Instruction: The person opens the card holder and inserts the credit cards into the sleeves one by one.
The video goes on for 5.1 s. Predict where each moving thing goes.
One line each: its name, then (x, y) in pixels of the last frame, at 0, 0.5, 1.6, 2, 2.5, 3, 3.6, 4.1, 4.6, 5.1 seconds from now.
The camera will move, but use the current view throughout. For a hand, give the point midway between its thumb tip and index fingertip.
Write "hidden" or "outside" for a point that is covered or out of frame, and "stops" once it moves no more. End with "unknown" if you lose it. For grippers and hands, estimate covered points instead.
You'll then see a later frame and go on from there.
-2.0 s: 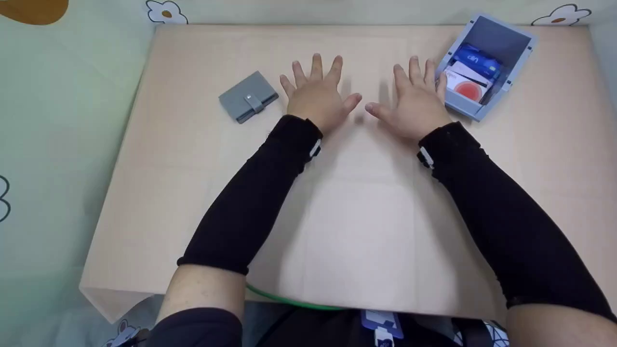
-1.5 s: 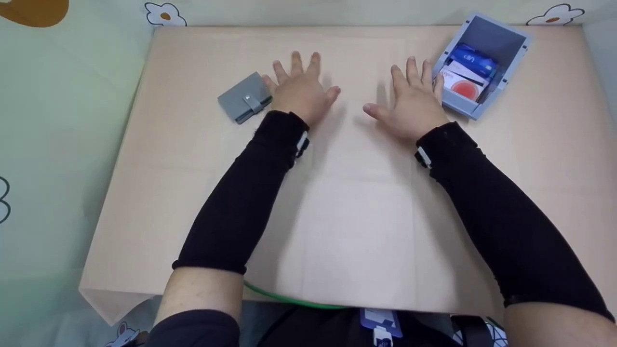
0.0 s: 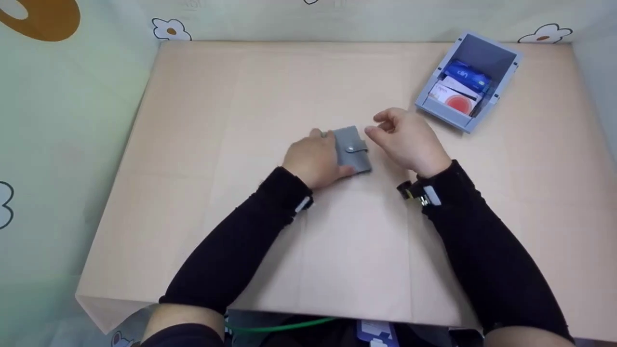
gray card holder: (347, 151) (360, 156) (364, 152) (362, 154) (361, 156) (363, 152) (361, 156) (354, 153) (343, 149) (344, 149)
left hand: (339, 154) (352, 163) (365, 155) (364, 160) (364, 164) (370, 158) (367, 154) (341, 142) (315, 133) (320, 137)
right hand: (367, 128) (368, 142) (359, 154) (359, 154) (363, 153) (381, 156) (367, 154) (365, 159) (363, 160) (362, 153)

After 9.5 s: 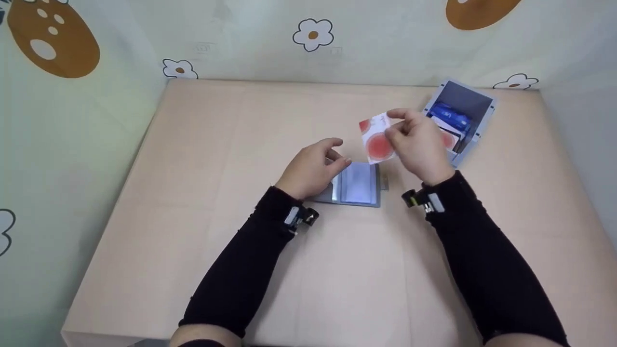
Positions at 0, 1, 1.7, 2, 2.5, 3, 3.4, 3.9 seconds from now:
white card with red circles: hidden (330, 160) (331, 175) (332, 178) (334, 179) (341, 180) stops

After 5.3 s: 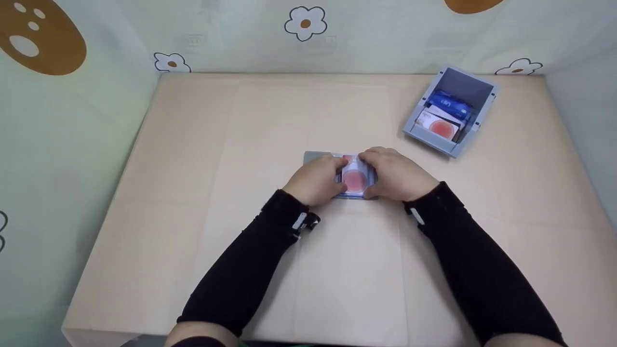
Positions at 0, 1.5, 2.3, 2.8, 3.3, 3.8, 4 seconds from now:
white card with red circles: (354, 176) (354, 177) (352, 170) (343, 168) (328, 168) (324, 172) (326, 173)
left hand: (344, 175) (343, 178) (349, 178) (343, 172) (319, 160) (312, 162) (313, 166)
right hand: (359, 179) (355, 178) (360, 162) (350, 169) (355, 184) (358, 178) (376, 155)

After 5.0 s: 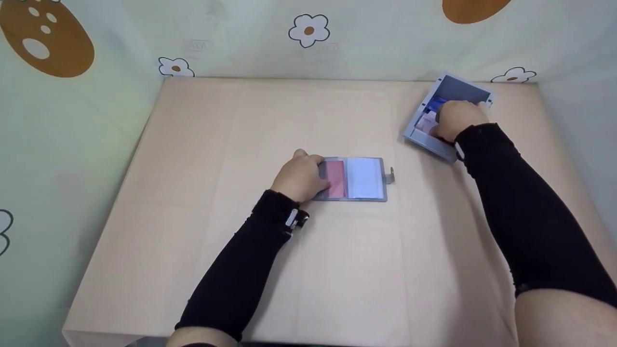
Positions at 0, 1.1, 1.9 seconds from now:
white card with red circles: (429, 125) (428, 124) (441, 104)
right hand: (432, 131) (432, 130) (443, 104)

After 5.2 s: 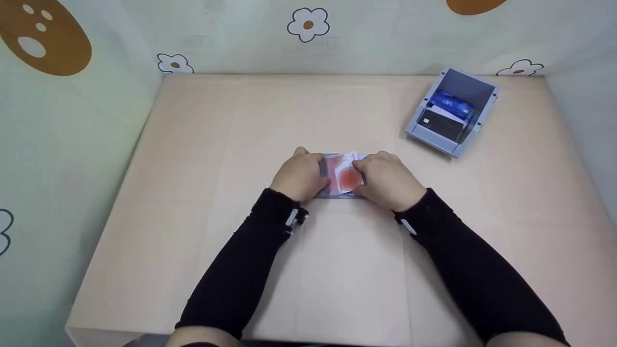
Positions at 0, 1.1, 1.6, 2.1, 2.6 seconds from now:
white card with red circles: (348, 173) (337, 175) (333, 176) stops
right hand: (351, 183) (345, 190) (339, 189) (340, 192) (349, 172)

